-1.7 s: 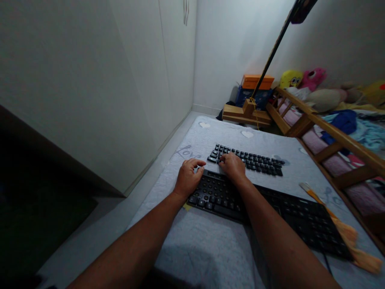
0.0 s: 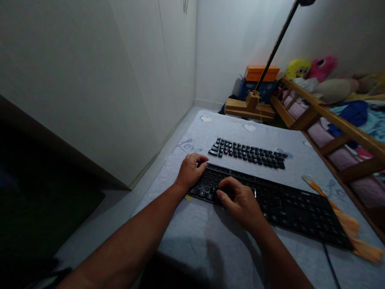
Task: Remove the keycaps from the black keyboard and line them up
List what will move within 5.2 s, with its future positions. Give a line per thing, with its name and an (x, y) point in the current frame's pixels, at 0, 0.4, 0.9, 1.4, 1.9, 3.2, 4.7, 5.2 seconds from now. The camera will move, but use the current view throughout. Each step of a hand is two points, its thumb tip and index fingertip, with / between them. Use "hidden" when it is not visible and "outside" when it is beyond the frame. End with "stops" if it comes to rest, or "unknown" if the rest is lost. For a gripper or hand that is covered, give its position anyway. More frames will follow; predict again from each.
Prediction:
wire keycap puller with black handle: (242, 191) (242, 196) (242, 194) (239, 191) (235, 192) (230, 179) (246, 176) (237, 179)
black keycap: hidden hidden hidden hidden (215, 195) (216, 190) (219, 175) (221, 174)
left hand: (204, 164)/(208, 162) (202, 164)/(207, 162) (202, 164)/(206, 162) (202, 164)/(206, 162) (202, 164)/(206, 162) (200, 163)/(206, 161) (217, 180)/(220, 176) (217, 177)/(221, 173)
right hand: (219, 192)/(219, 191) (220, 194)/(221, 197) (222, 192)/(223, 196) (219, 191)/(220, 193) (219, 193)/(219, 193) (218, 186)/(220, 183) (233, 178)/(230, 180) (223, 178)/(219, 174)

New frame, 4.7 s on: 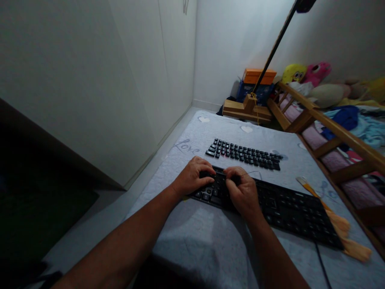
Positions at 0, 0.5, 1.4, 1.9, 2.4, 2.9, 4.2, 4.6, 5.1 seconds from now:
wire keycap puller with black handle: (242, 177) (233, 180) hidden hidden hidden hidden (244, 196) stops
black keycap: (215, 176) (218, 175) (223, 159) stops
left hand: (214, 181)/(217, 176) (214, 178)/(217, 173) (204, 166)/(207, 162) (203, 166)/(207, 163) stops
right hand: (229, 179)/(226, 181) (219, 178)/(216, 175) (225, 159)/(225, 157) (225, 158)/(224, 158) (225, 158)/(224, 157) (229, 152)/(227, 154) (223, 193)/(223, 194) (223, 193)/(222, 197) (222, 192)/(220, 197)

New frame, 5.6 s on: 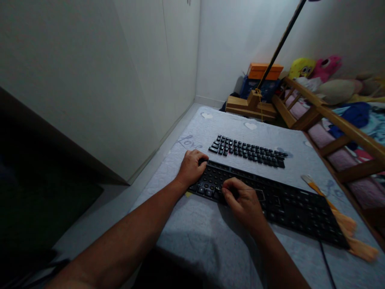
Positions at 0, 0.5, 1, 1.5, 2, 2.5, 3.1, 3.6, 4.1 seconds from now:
wire keycap puller with black handle: (248, 194) (248, 194) (247, 194) (250, 194) (247, 192) (238, 190) (234, 184) (232, 177) (231, 175)
right hand: (225, 189)/(223, 193) (227, 185)/(221, 186) (228, 185)/(224, 193) (228, 185)/(225, 191) (224, 186)/(224, 192) (223, 192)/(221, 188) stops

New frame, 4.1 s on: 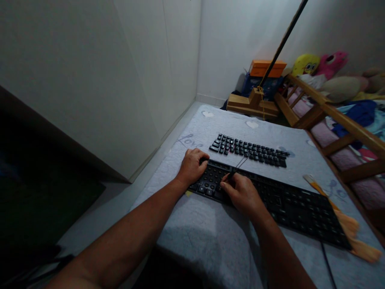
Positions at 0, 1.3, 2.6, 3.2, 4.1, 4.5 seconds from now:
wire keycap puller with black handle: (232, 174) (255, 187) (247, 159) (248, 157) (249, 154) (285, 172)
black keycap: (220, 189) (225, 176) (233, 156) (231, 154) stops
left hand: (206, 162)/(210, 160) (223, 180)/(225, 175) (214, 165)/(216, 156) (213, 166)/(217, 159) (213, 167)/(217, 161) (215, 170)/(219, 164)
right hand: (223, 183)/(222, 184) (238, 174)/(233, 181) (235, 156)/(234, 155) (234, 155)/(233, 155) (238, 150)/(238, 150) (263, 164)/(253, 174)

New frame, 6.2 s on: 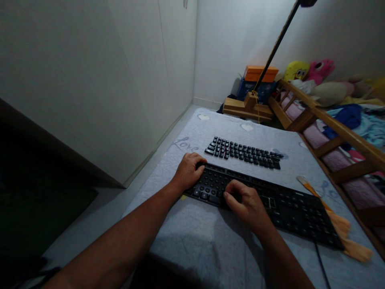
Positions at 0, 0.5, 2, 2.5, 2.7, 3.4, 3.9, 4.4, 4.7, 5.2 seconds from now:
wire keycap puller with black handle: (251, 199) (244, 189) (237, 188) (235, 180) (238, 181) (244, 186) (245, 185) (247, 183) (239, 187) (247, 164)
black keycap: hidden hidden (221, 196) (221, 195) (221, 194) (220, 186) (222, 185) (220, 178) (223, 180) (234, 161)
left hand: (203, 166)/(207, 164) (202, 166)/(207, 165) (202, 166)/(207, 165) (203, 166)/(207, 165) (205, 168)/(208, 165) (219, 188)/(221, 185) (219, 188)/(222, 186) (220, 183)/(222, 178) (220, 182)/(223, 177) (207, 165)/(209, 160)
right hand: (227, 194)/(228, 199) (226, 189)/(227, 195) (222, 192)/(223, 191) (222, 189)/(222, 193) (224, 190)/(223, 191) (224, 186)/(223, 186) (227, 182)/(225, 185) (237, 179)/(229, 178) (226, 184)/(222, 177) (237, 164)/(235, 161)

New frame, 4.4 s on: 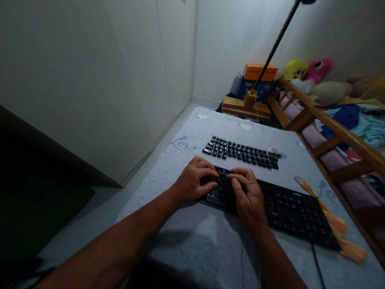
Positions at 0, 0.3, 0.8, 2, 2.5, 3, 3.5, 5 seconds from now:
wire keycap puller with black handle: (244, 185) (236, 189) (245, 165) hidden hidden hidden hidden hidden
black keycap: (218, 179) (220, 181) (232, 161) (230, 157) stops
left hand: (217, 184)/(220, 179) (217, 183)/(221, 178) (204, 165)/(206, 160) (204, 167)/(208, 163) stops
right hand: (235, 180)/(227, 179) (223, 185)/(219, 178) (235, 165)/(233, 161) (233, 159)/(230, 157) stops

